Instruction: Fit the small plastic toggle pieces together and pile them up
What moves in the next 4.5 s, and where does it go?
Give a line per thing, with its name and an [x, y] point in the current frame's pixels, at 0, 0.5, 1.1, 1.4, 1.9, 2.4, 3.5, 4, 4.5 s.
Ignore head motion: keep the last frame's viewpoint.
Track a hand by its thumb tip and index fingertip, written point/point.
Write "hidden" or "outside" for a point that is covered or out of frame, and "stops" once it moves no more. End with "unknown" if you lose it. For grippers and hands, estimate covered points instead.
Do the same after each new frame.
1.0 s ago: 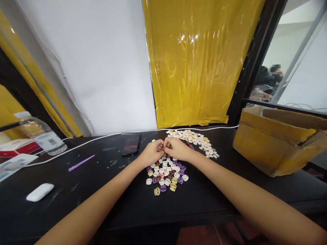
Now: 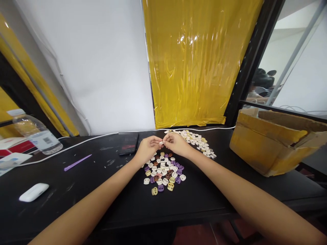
white toggle piece: hidden hidden hidden hidden [151, 141] [152, 141] hidden hidden [161, 145]
left hand: [162, 146]/[163, 142] [164, 145]/[163, 140] [164, 146]/[162, 142] [163, 147]/[164, 147] [146, 147]/[152, 147] [148, 146]/[153, 146] [147, 146]/[153, 146] [156, 147]/[160, 147] [162, 147]/[162, 142]
right hand: [165, 144]/[163, 143] [164, 142]/[163, 142] [162, 145]/[162, 147] [173, 133]/[171, 135] [177, 143]/[177, 145] [178, 144]/[177, 145] [169, 141]/[167, 141] [165, 147]/[164, 147] [162, 148]/[163, 146]

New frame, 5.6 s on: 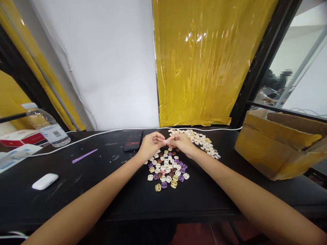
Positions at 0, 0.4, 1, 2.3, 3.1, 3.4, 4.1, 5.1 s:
left hand: [168, 143]/[164, 140] [168, 142]/[164, 140] [168, 143]/[164, 141] [161, 147]/[165, 148] [162, 137]/[166, 138] [165, 142]/[168, 140] [160, 145]/[162, 136] [155, 143]/[162, 145]
right hand: [166, 143]/[166, 143] [165, 141]/[167, 142] [166, 142]/[167, 143] [178, 128]/[177, 132] [178, 128]/[175, 133] [178, 128]/[175, 133] [178, 127]/[175, 132] [173, 137]/[174, 142]

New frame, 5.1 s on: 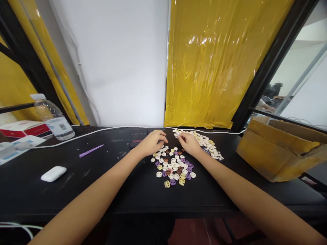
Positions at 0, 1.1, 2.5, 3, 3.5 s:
left hand: [162, 141]/[168, 143] [117, 125]/[121, 123] [122, 133]/[127, 133] stops
right hand: [178, 137]/[179, 141] [184, 138]/[184, 140] [187, 138]/[187, 140] stops

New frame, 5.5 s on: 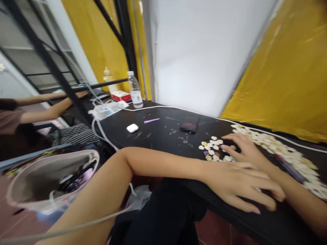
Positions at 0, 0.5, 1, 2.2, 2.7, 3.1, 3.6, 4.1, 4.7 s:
heap of mixed-colour toggle pieces: [217, 151] [225, 156] [221, 156] [222, 146] [226, 137] [225, 136] [224, 136] [224, 133] [226, 136]
left hand: [264, 215]/[269, 210] [247, 174]/[251, 179] [211, 131]/[215, 132] [226, 151]/[234, 135] [224, 137]/[231, 133] [220, 138]/[224, 140] [219, 141]/[223, 142] [228, 154]/[237, 158] [220, 141]/[228, 148]
right hand: [223, 145]/[223, 139] [235, 136]/[232, 133] [231, 164]/[235, 140] [225, 152]/[225, 134] [236, 139]/[233, 132] [235, 143]/[231, 139] [237, 142]/[231, 141] [235, 144]/[233, 145] [236, 145]/[233, 146]

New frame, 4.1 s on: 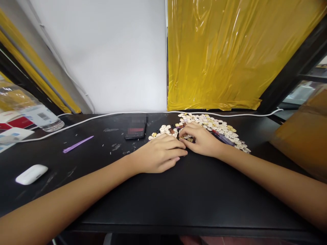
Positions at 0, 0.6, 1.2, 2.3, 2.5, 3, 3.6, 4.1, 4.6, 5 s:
heap of mixed-colour toggle pieces: [172, 131] [174, 134] [177, 134] [180, 135] stops
yellow toggle piece: hidden hidden hidden hidden hidden hidden [182, 152] [176, 155] stops
left hand: [177, 157]/[186, 157] [169, 143]/[178, 147] [171, 141]/[176, 138] [173, 151]/[176, 150] [174, 150]/[179, 148] [185, 167]/[194, 160] [180, 150]/[184, 146] [175, 154]/[177, 154] [180, 160]/[186, 157] [180, 160]/[187, 157]
right hand: [183, 139]/[182, 141] [184, 140]/[181, 142] [185, 136]/[178, 137] [191, 141]/[187, 144] [192, 145]/[189, 145] [192, 136]/[187, 135] [187, 154]/[187, 152] [191, 155]/[187, 153] [199, 145]/[193, 147] [204, 145]/[194, 146]

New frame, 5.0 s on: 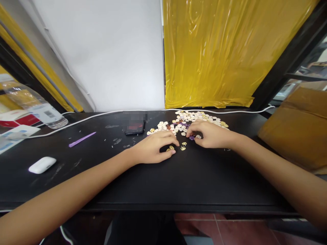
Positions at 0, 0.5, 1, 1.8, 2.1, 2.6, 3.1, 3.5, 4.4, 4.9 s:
purple toggle piece: [192, 137] [187, 134] [178, 136] [169, 137] [167, 141] [167, 148] hidden hidden hidden hidden
white toggle piece: hidden hidden hidden hidden hidden [189, 130] [175, 137] [172, 137] hidden hidden
left hand: [174, 151]/[181, 149] [174, 149]/[180, 147] [175, 141]/[179, 136] [168, 136]/[167, 140] [169, 145]/[169, 144] [173, 151]/[177, 148] [175, 141]/[175, 140] [172, 140]/[170, 144] [174, 151]/[178, 152] [177, 140]/[175, 142]
right hand: [197, 138]/[188, 140] [188, 134]/[186, 137] [181, 135]/[182, 139] [187, 141]/[189, 143] [192, 132]/[190, 135] [191, 131]/[188, 133] [180, 138]/[181, 142] [185, 143]/[189, 146] [185, 135]/[184, 138] [177, 136]/[176, 140]

